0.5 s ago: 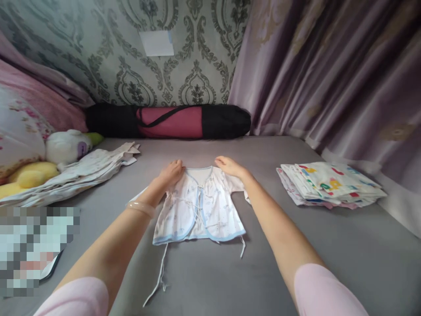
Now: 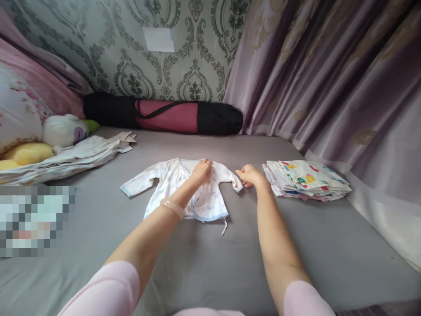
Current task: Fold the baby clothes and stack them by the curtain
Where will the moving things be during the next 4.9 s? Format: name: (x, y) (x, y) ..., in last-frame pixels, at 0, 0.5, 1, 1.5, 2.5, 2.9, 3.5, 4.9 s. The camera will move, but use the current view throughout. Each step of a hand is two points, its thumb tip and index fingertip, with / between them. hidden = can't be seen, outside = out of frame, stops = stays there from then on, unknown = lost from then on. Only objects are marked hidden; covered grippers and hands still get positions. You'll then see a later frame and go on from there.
left hand: (209, 168)/(212, 167) (207, 173)/(211, 165) (214, 172)/(212, 163) (216, 173)/(215, 165) (216, 173)/(214, 165) (153, 166)/(152, 164) (137, 175)/(137, 179) (124, 166)/(123, 167)
right hand: (233, 174)/(239, 179) (239, 170)/(239, 169) (248, 169)/(248, 165) (233, 167)/(227, 162) (238, 170)/(246, 167) (237, 168)/(242, 162) (182, 160)/(184, 163) (180, 164)/(178, 165)

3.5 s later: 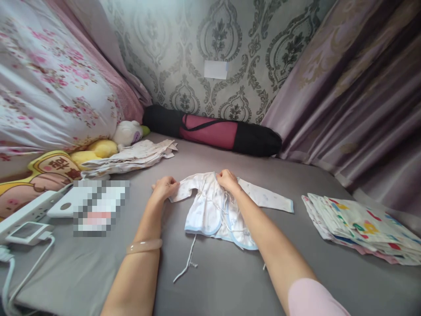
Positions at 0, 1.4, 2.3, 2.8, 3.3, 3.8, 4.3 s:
left hand: (177, 183)/(176, 186) (168, 172)/(165, 173) (165, 171)/(164, 172) (165, 173)/(162, 175) (166, 173)/(162, 176) (189, 196)/(189, 195) (189, 234)/(186, 227)
right hand: (217, 176)/(218, 179) (216, 180)/(212, 180) (207, 175)/(204, 172) (208, 176)/(202, 174) (221, 179)/(215, 175) (232, 212)/(231, 216) (227, 229)/(216, 226)

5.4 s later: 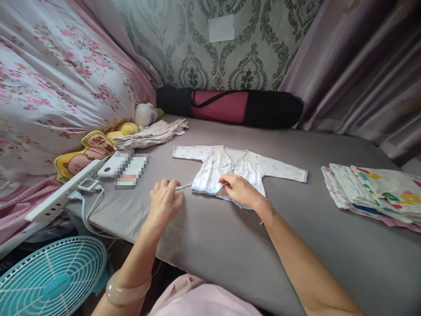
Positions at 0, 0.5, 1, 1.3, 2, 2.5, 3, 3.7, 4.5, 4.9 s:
left hand: (181, 193)/(181, 188) (192, 187)/(194, 180) (192, 189)/(196, 186) (205, 173)/(206, 178) (228, 172)/(228, 172) (226, 171)/(229, 172) (228, 169)/(229, 172) (228, 170)/(232, 173) (232, 175)/(229, 180) (236, 180)/(231, 181)
right hand: (229, 185)/(219, 186) (231, 186)/(222, 190) (235, 188)/(226, 191) (237, 183)/(229, 184) (238, 192)/(234, 190) (237, 182)/(236, 176) (235, 185)/(233, 179) (242, 168)/(239, 172) (237, 157)/(234, 158) (243, 165)/(238, 162)

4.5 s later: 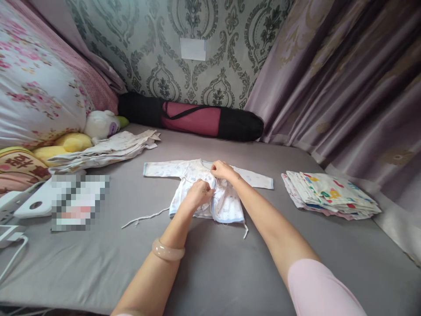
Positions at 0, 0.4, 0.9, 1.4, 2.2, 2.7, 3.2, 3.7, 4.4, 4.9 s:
left hand: (213, 190)/(210, 195) (217, 195)/(212, 196) (213, 193)/(210, 191) (206, 193)/(205, 192) (208, 189)/(206, 191) (206, 190)/(205, 192) (203, 188)/(204, 190) (204, 189)/(204, 185) (210, 205)/(210, 203) (206, 204)/(210, 196)
right hand: (215, 170)/(212, 171) (222, 178)/(216, 175) (221, 172)/(217, 171) (218, 173)/(215, 169) (209, 172)/(208, 173) (218, 170)/(213, 169) (217, 172)/(212, 172) (239, 185)/(235, 185) (242, 224)/(240, 218) (245, 221)/(237, 217)

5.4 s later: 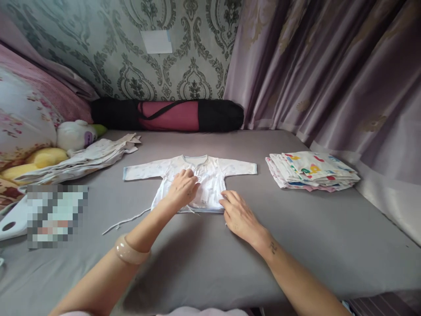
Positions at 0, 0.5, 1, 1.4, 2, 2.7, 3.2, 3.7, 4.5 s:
left hand: (199, 186)/(199, 185) (214, 186)/(211, 173) (231, 180)/(228, 178) (225, 175)/(226, 176) (227, 175)/(227, 175) (223, 179)/(225, 177) (228, 182)/(228, 172) (221, 178)/(220, 171) (196, 166)/(194, 167)
right hand: (229, 208)/(218, 205) (231, 217)/(213, 205) (234, 210)/(227, 211) (235, 214)/(229, 214) (238, 218)/(228, 216) (256, 167)/(255, 169) (255, 163)/(254, 159) (240, 161)/(235, 158) (203, 167)/(207, 158)

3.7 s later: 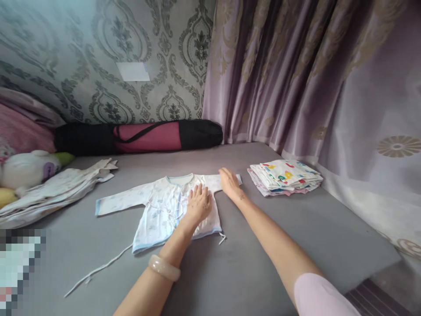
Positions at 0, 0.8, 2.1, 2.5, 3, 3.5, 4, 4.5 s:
left hand: (208, 194)/(206, 187) (181, 186)/(179, 187) (195, 219)/(196, 208) (190, 236)/(195, 235) (189, 229)/(191, 229) (203, 224)/(194, 203) (159, 231)/(156, 218) (136, 248)/(141, 242)
right hand: (224, 175)/(219, 172) (189, 185)/(192, 175) (207, 199)/(203, 197) (219, 229)/(215, 229) (215, 218)/(208, 221) (205, 222)/(200, 206) (213, 241)/(213, 249) (170, 236)/(166, 238)

